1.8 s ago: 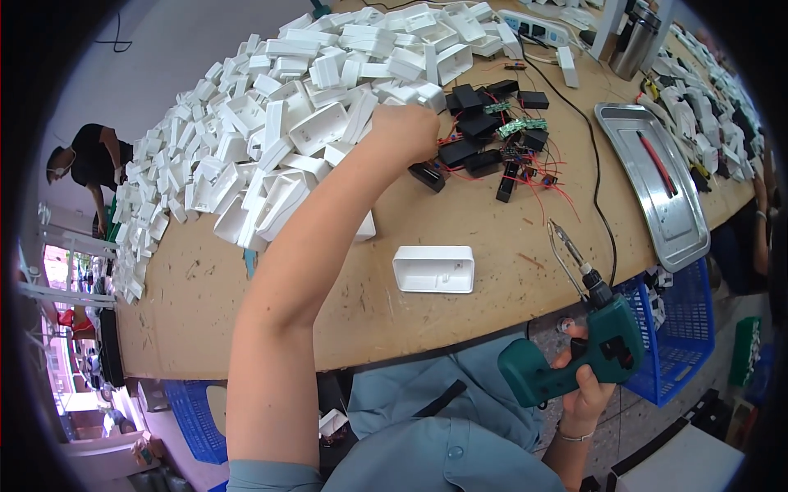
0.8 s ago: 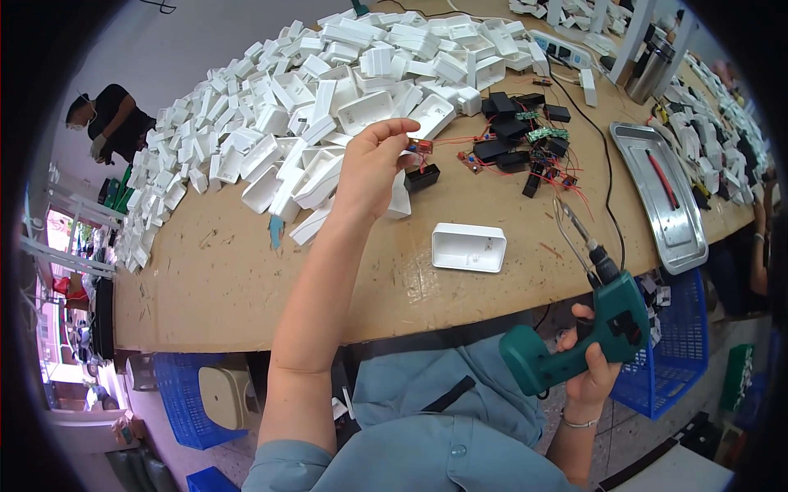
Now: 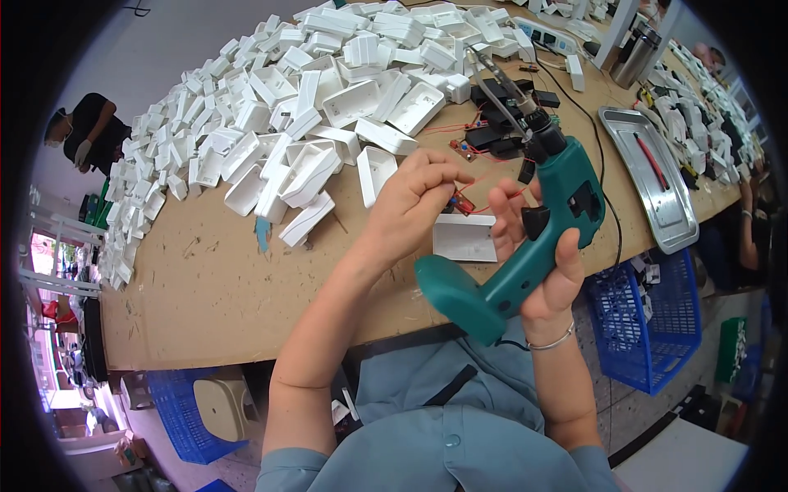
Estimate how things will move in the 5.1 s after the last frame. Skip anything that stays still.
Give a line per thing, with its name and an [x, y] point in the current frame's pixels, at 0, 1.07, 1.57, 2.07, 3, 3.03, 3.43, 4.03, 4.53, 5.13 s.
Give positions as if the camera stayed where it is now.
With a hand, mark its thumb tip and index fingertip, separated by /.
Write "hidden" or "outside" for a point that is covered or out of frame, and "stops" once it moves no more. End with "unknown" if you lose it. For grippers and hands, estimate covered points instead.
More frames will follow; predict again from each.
green soldering gun: [566, 203] [587, 219] [556, 248] [617, 294] [569, 346] [569, 344] [566, 334] [561, 329] [555, 334] [557, 337]
black box with wired circuit board: [453, 203] [356, 204] [360, 283] [364, 284] stops
left hand: [451, 191]/[466, 181] [331, 163]/[336, 154] [448, 280]/[450, 271] [466, 282]/[467, 271] [464, 245]/[462, 238] stops
right hand: [579, 234]/[525, 179] [592, 250]/[550, 201] [558, 267]/[526, 232] [600, 332]/[591, 272] [534, 381]/[552, 335] [534, 379]/[552, 334] [527, 369]/[546, 329] [522, 367]/[541, 329] [515, 370]/[543, 330] [514, 374]/[544, 330]

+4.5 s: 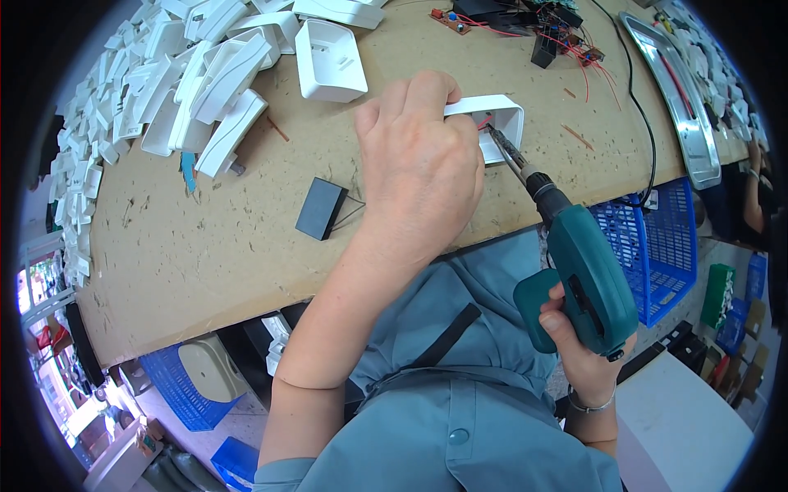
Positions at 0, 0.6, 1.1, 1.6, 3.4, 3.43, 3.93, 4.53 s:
green soldering gun: [589, 273] [593, 278] [592, 277] [619, 304] [609, 292] [609, 292] [604, 278] [595, 272]
right hand: [536, 318]/[572, 265] [536, 325]/[574, 267] [535, 325]/[574, 268] [567, 348]/[596, 278] [563, 335]/[580, 266] [562, 334]/[579, 266] [549, 323]/[566, 266] [539, 309]/[566, 261]

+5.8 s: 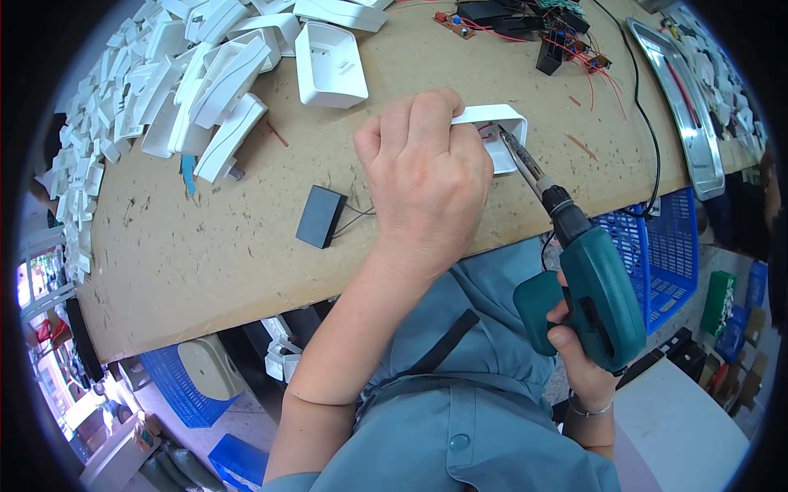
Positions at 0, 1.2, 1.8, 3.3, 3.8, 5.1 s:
green soldering gun: [601, 293] [618, 311] [646, 309] [658, 278] [665, 268] [668, 262]
white plastic housing: [485, 138] [482, 133] [463, 134] hidden hidden hidden
white plastic housing: [331, 65] [331, 65] [331, 65] [357, 86] [503, 163] [503, 163]
black box with wired circuit board: [516, 25] [516, 25] [516, 25] [516, 25] [516, 25] [235, 159]
left hand: [463, 149]/[457, 144] [463, 138]/[462, 129] [453, 175]/[448, 132] [323, 105]/[319, 68] [466, 134]/[457, 84] [213, 50]/outside
right hand: [540, 330]/[581, 274] [552, 354]/[586, 288] [605, 351]/[624, 278] [629, 311]/[638, 247] [640, 300]/[643, 241] [642, 294]/[643, 231]

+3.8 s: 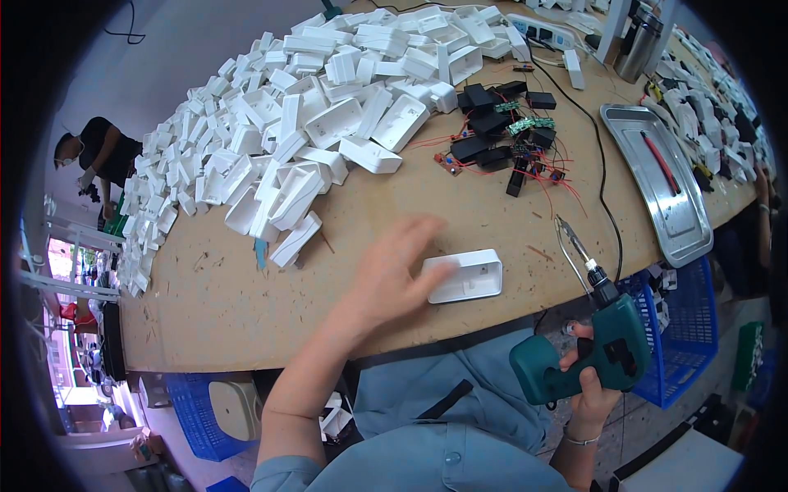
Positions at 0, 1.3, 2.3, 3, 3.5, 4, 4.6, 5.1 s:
green soldering gun: [618, 339] [617, 334] [531, 286] [573, 366] [572, 368] [561, 305] [618, 362] [565, 396]
black box with wired circuit board: [495, 157] [305, 270] [362, 281] [379, 314] [380, 315] stops
left hand: [441, 256]/[437, 221] [290, 198]/[278, 168] [437, 307]/[442, 300] [455, 357]/[453, 357] [448, 359]/[448, 356] [444, 313]/[449, 307] [462, 305]/[462, 296] [463, 280]/[461, 275]
right hand: [588, 369]/[601, 320] [586, 364]/[596, 312] [531, 332]/[493, 267] [491, 373]/[528, 323] [493, 377]/[525, 329] [531, 341]/[533, 279] [569, 396]/[589, 333] [520, 422]/[542, 381]

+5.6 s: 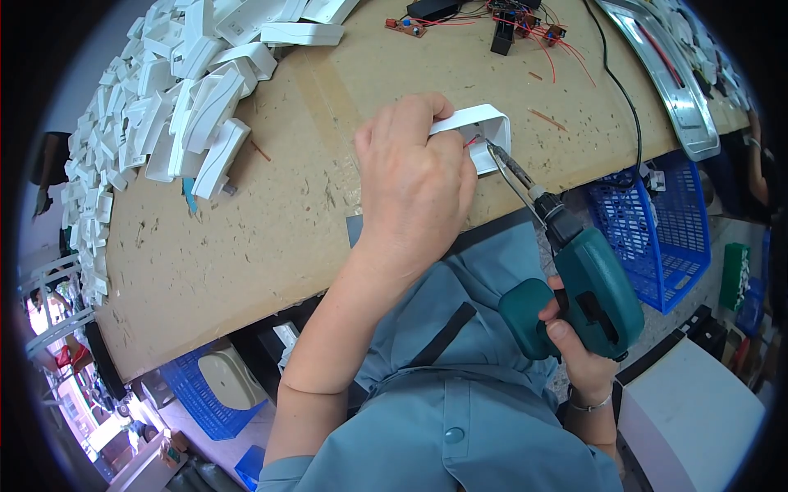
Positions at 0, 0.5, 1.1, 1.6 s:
right hand: [548, 330]/[565, 276] [543, 319]/[563, 272] stops

